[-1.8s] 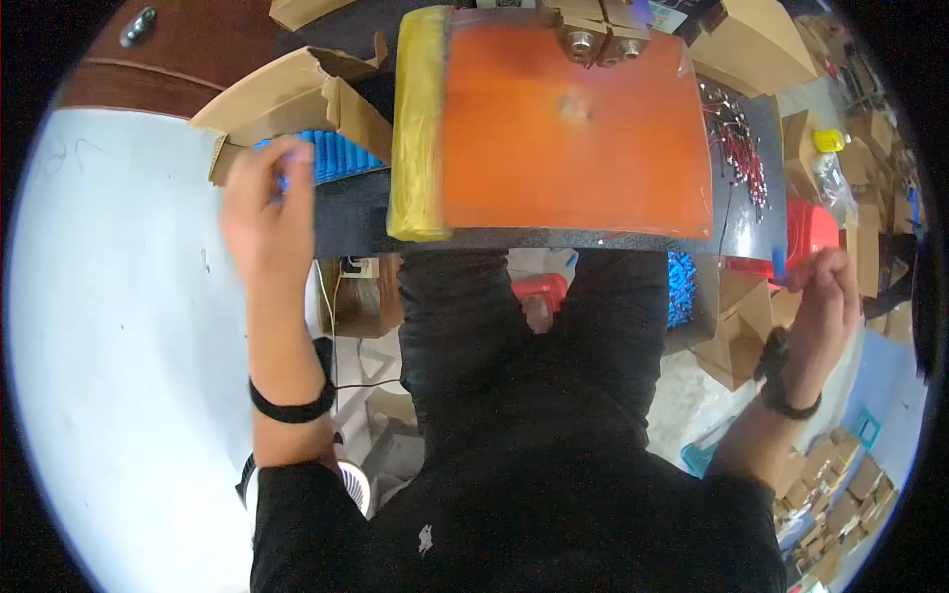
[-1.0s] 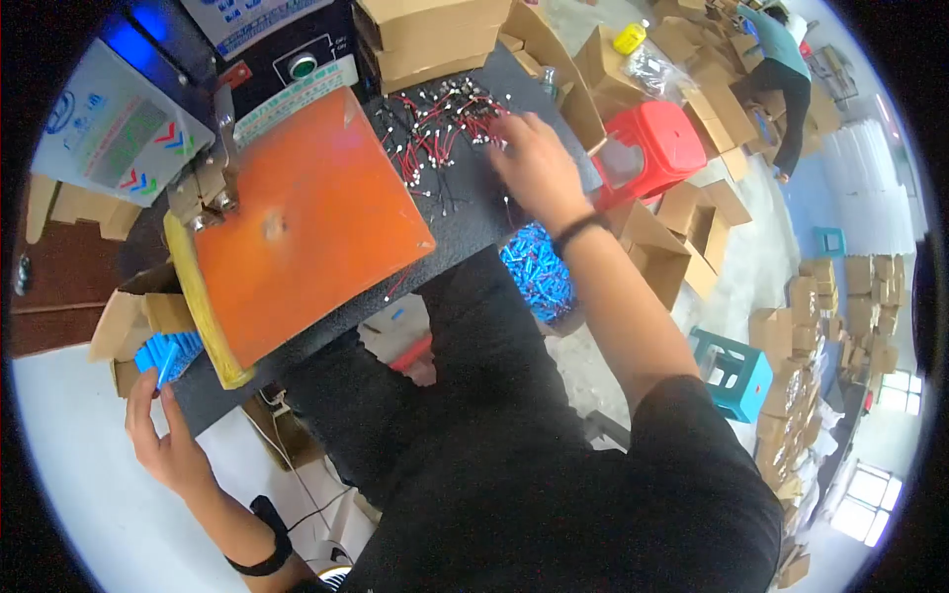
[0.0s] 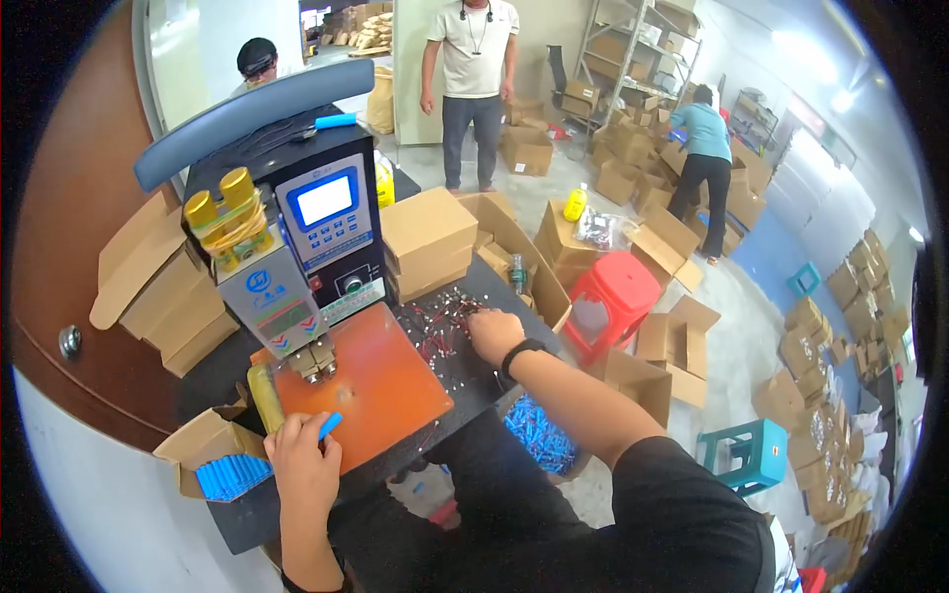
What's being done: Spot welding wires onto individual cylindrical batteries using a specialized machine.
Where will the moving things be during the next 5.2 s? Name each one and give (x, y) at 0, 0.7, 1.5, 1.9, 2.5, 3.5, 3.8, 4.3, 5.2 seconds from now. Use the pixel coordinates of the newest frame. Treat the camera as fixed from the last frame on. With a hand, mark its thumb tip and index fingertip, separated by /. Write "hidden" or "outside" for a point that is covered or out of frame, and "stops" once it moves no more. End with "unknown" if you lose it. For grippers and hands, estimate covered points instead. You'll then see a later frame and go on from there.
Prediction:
blue cylindrical battery: (329, 425) (330, 420) (325, 424) (325, 424) (337, 394) (342, 387) (336, 384) (335, 387) (332, 408)
red and black connector wire: hidden hidden (482, 320) (482, 310) (405, 380) (396, 395) (390, 397) (381, 400) (374, 370)
left hand: (327, 441)/(322, 420) (330, 434)/(322, 414) (328, 433)/(318, 414) (329, 434)/(318, 416) (346, 408)/(333, 390) (345, 400)/(331, 391) (344, 396)/(328, 386) (344, 397)/(329, 387) (337, 418)/(327, 393)
right hand: (476, 332)/(479, 331) (484, 322)/(487, 313) (482, 307)/(482, 313) (488, 303)/(485, 301) (440, 390)/(441, 381) (426, 412)/(422, 400) (419, 414)/(419, 403) (413, 416)/(413, 405) (392, 383)/(395, 373)

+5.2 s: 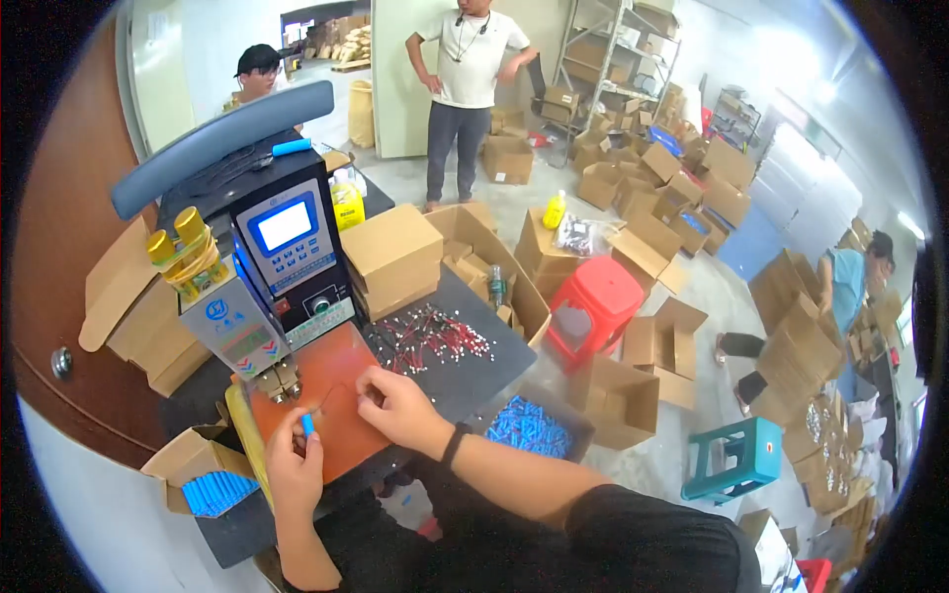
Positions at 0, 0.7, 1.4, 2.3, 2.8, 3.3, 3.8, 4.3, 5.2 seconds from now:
blue cylindrical battery: (307, 425) (297, 432) (326, 469) (329, 458) (329, 449) (314, 445) (312, 413) (318, 400) (315, 395)
red and black connector wire: (344, 388) (348, 394) (350, 408) (348, 399) (352, 392) (347, 404) (334, 392) stops
left hand: (312, 435)/(302, 411) (307, 442)/(276, 417) (333, 467)/(311, 446) (335, 457)/(318, 439) (339, 464)/(327, 441) (323, 446)/(314, 433) (320, 420)/(313, 409) (322, 408)/(314, 394) (317, 408)/(313, 394)
right hand: (361, 401)/(364, 391) (358, 406)/(361, 396) (370, 420)/(372, 411) (366, 416)/(372, 407) (369, 409)/(374, 400) (371, 402)/(370, 393) (354, 400)/(350, 389) (346, 408)/(343, 399) (343, 408)/(340, 401)

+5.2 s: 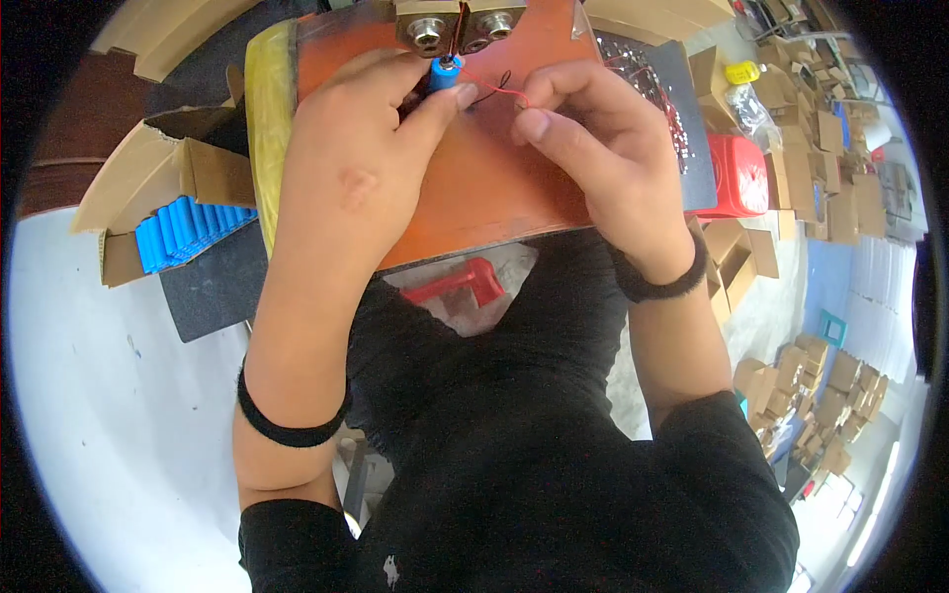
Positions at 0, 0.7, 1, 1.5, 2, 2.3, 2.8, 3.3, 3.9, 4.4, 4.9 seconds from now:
blue cylindrical battery: (443, 74) (443, 71) (445, 75) (704, 162) (650, 102) (650, 102) (706, 189) (737, 259) hidden hidden hidden
red and black connector wire: (504, 89) (503, 88) (504, 89) (725, 142) hidden hidden hidden hidden hidden hidden hidden
blue cylindrical battery: hidden hidden hidden hidden hidden (160, 233) (182, 281) (150, 298) (195, 392) (218, 406) (463, 425)
left hand: (446, 98)/(443, 71) (445, 96)/(442, 68) (450, 101)/(442, 76) (197, 237)/(180, 213) (180, 247)/(176, 219) (151, 253)/(147, 228) (173, 314)/(162, 286) (145, 332)/(133, 302) (172, 445)/(143, 384) (211, 446)/(188, 416) (454, 435)/(462, 420)
right hand: (526, 124)/(521, 106) (528, 123)/(522, 110) (527, 129)/(522, 111) (752, 141)/(742, 132) (687, 110)/(691, 94) (643, 148)/(649, 140) (618, 65)/(623, 59) (740, 262)/(738, 258) (594, 329)/(590, 326) (619, 336)/(616, 333) (705, 248)/(704, 240)

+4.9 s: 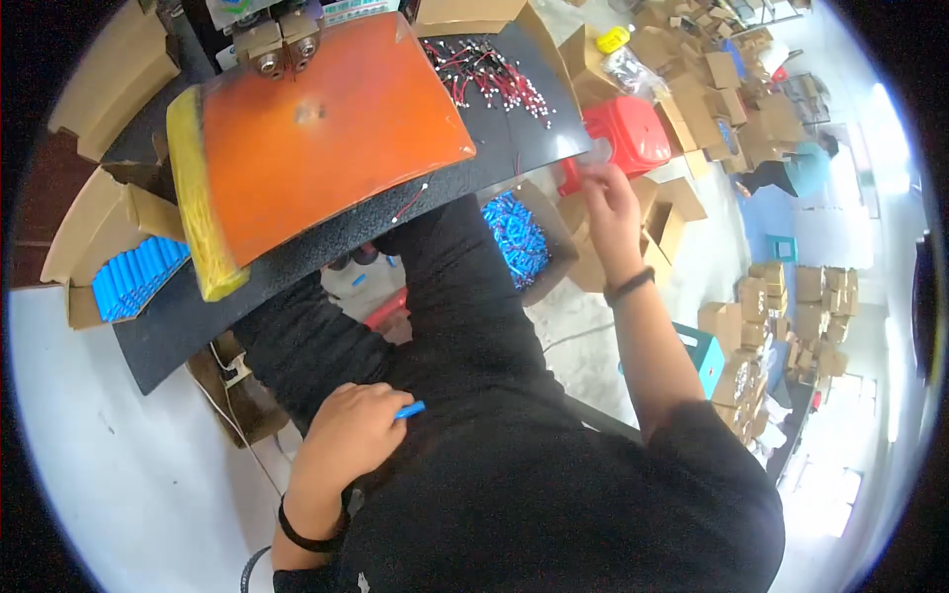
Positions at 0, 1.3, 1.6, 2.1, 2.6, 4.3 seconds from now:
blue cylindrical battery: (409, 409) (298, 185) (288, 119) (301, 112) (300, 110) (298, 98)
red and black connector wire: hidden (536, 111) (398, 110) (391, 110) (390, 111) (328, 72)
left hand: (403, 420)/(408, 405) (307, 213)/(289, 181) (295, 135)/(280, 116) (302, 130)/(286, 112) (302, 128)/(282, 106) (308, 112)/(289, 104)
right hand: (586, 181)/(583, 175) (542, 123)/(542, 117) (431, 119)/(439, 107) (428, 120)/(434, 104) (427, 117)/(431, 99) (347, 77)/(352, 66)

